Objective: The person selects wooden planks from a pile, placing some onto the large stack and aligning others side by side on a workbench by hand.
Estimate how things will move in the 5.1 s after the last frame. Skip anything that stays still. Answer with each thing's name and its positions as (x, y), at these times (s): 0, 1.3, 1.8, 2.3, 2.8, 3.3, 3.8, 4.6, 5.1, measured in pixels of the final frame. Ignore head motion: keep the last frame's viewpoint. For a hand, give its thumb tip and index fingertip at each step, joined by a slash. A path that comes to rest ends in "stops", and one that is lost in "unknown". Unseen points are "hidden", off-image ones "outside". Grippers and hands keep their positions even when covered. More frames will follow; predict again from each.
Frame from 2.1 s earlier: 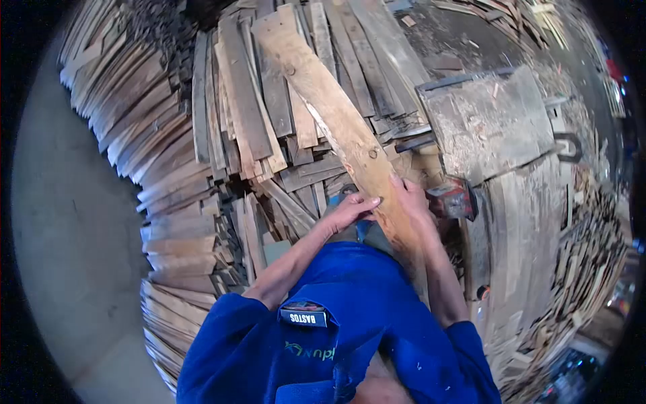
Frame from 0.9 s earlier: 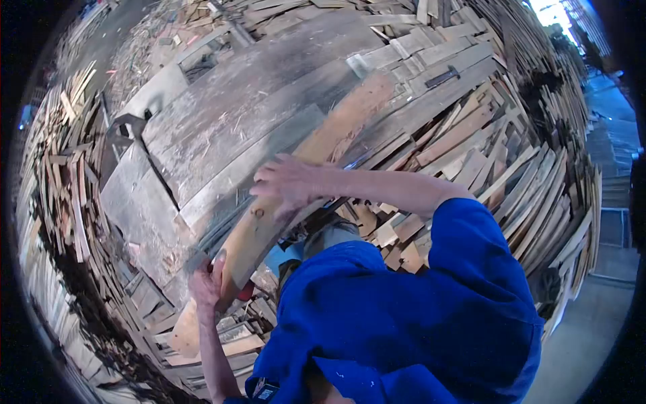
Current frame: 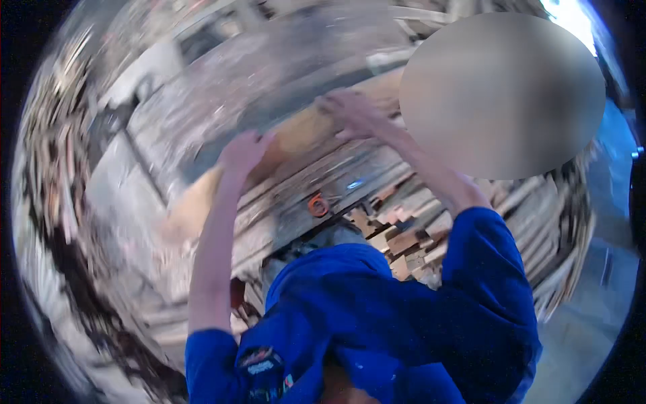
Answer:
light tan knotty plank: (293, 136) (292, 141) (288, 139) (249, 158) (257, 157) (268, 194) (237, 239) (356, 297) (555, 292)
left hand: (273, 135)/(257, 141) (241, 159)/(227, 164) (246, 152)/(236, 162) (245, 158)/(226, 155) (247, 157)/(229, 153) (308, 233)/(313, 232) (256, 251)/(268, 243) (340, 266)/(343, 261) (498, 311)/(492, 296)
right hand: (340, 134)/(320, 99) (283, 130)/(297, 113) (290, 124)/(303, 115) (291, 120)/(300, 116) (294, 120)/(304, 116) (289, 173)/(295, 175) (333, 244)/(337, 213) (370, 342)/(364, 339) (543, 304)/(538, 286)

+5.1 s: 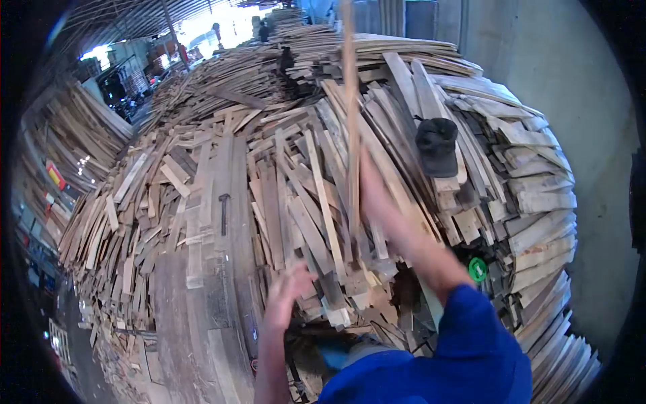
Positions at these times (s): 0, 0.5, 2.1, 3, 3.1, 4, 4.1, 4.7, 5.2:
light tan knotty plank: (351, 126) (329, 38) hidden hidden hidden hidden hidden hidden hidden
left hand: (285, 275)/(299, 265) (302, 398)/(308, 395) (317, 361)/(320, 355) outside outside (449, 394)/(452, 387) (453, 402)/(456, 394) outside outside
right hand: (366, 143)/(351, 154) (223, 140)/(213, 134) unknown

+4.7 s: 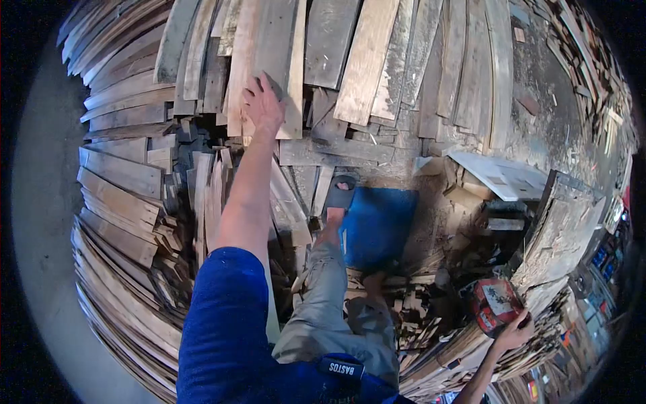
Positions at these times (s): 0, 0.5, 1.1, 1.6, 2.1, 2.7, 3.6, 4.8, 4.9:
grey-brown wide plank: (275, 40) hidden (527, 328) hidden outside outside outside outside outside
left hand: (285, 102)/(262, 76) (341, 222)/(291, 162) (363, 301)/(340, 255) (482, 348)/(469, 323) outside outside (405, 356)/(411, 341) (405, 364)/(409, 350) (403, 364)/(408, 350)
right hand: (526, 310)/(531, 313) (529, 311)/(535, 313) (431, 281)/(430, 281) outside/(418, 402) outside outside outside outside outside

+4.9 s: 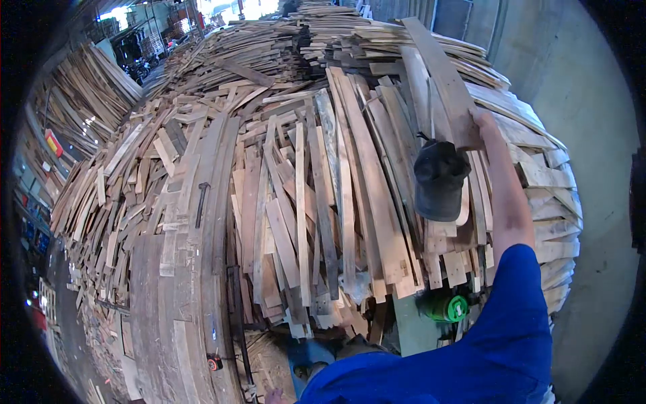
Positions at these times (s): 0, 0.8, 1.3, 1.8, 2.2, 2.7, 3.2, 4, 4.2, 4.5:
grey-brown wide plank: (446, 79) (357, 135) (327, 289) (298, 309) (300, 291) (305, 267) (305, 271) (298, 301) (281, 325) (256, 379)
black cap: (440, 180) (440, 180) (440, 180) (440, 180) (437, 179) (449, 172) (473, 162) (477, 183) stops
left hand: (284, 380)/(283, 381) (288, 394)/(290, 395) (300, 368)/(311, 363) (282, 386)/(282, 383) (279, 385)/(277, 382) (280, 384)/(279, 383) (284, 384)/(284, 386) outside outside outside
right hand: (464, 105)/(465, 112) (360, 181)/(345, 182) (334, 360)/(327, 361) (357, 337)/(364, 333) (444, 188)/(447, 171) (463, 167)/(466, 162) (491, 157)/(494, 149) (309, 274)/(295, 283) (290, 299)/(279, 306) (258, 363)/(258, 359)

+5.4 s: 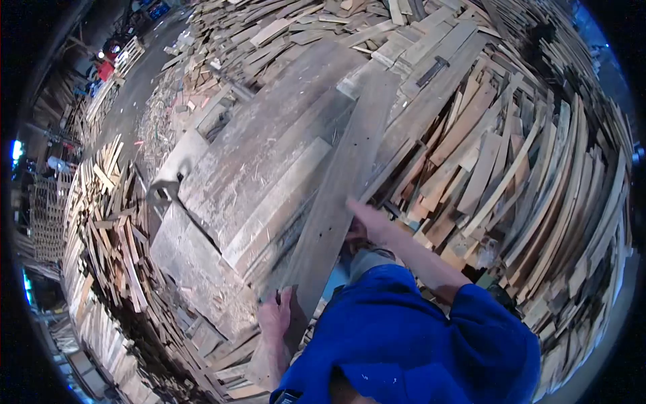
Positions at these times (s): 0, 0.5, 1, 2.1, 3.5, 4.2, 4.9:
grey-brown wide plank: (336, 194) (316, 158) (285, 176) (285, 179) (309, 234) (284, 252) (552, 168)
left hand: (286, 288)/(277, 292) (264, 204)/(252, 214) (264, 182)/(257, 193) (266, 184)/(257, 190) (331, 253)/(343, 246) (322, 290)/(329, 282) (574, 216)/(568, 203)
right hand: (352, 195)/(340, 203) (346, 128)/(342, 135) (326, 131)/(327, 114) (304, 142)/(302, 125) (275, 232)/(292, 227) (427, 299)/(433, 285) (512, 286)/(497, 280)

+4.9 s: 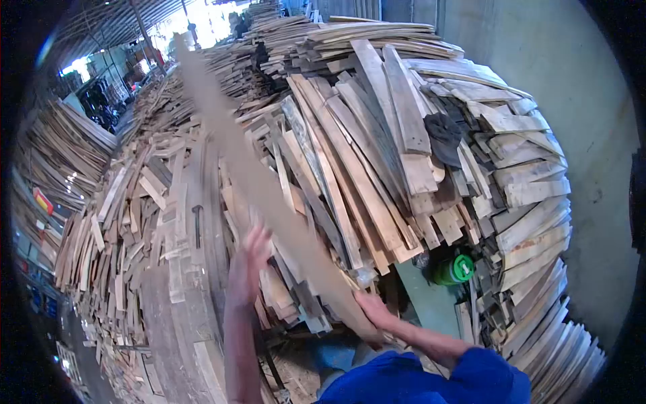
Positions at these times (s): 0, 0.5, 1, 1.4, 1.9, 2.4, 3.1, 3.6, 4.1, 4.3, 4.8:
left hand: (246, 250)/(255, 234) (309, 352)/(308, 347) (329, 398)/(329, 397) outside outside outside outside/(453, 400) outside outside outside outside
right hand: (358, 288)/(353, 295) (287, 71)/(295, 75) (238, 356)/(242, 354) outside outside outside outside outside outside outside outside

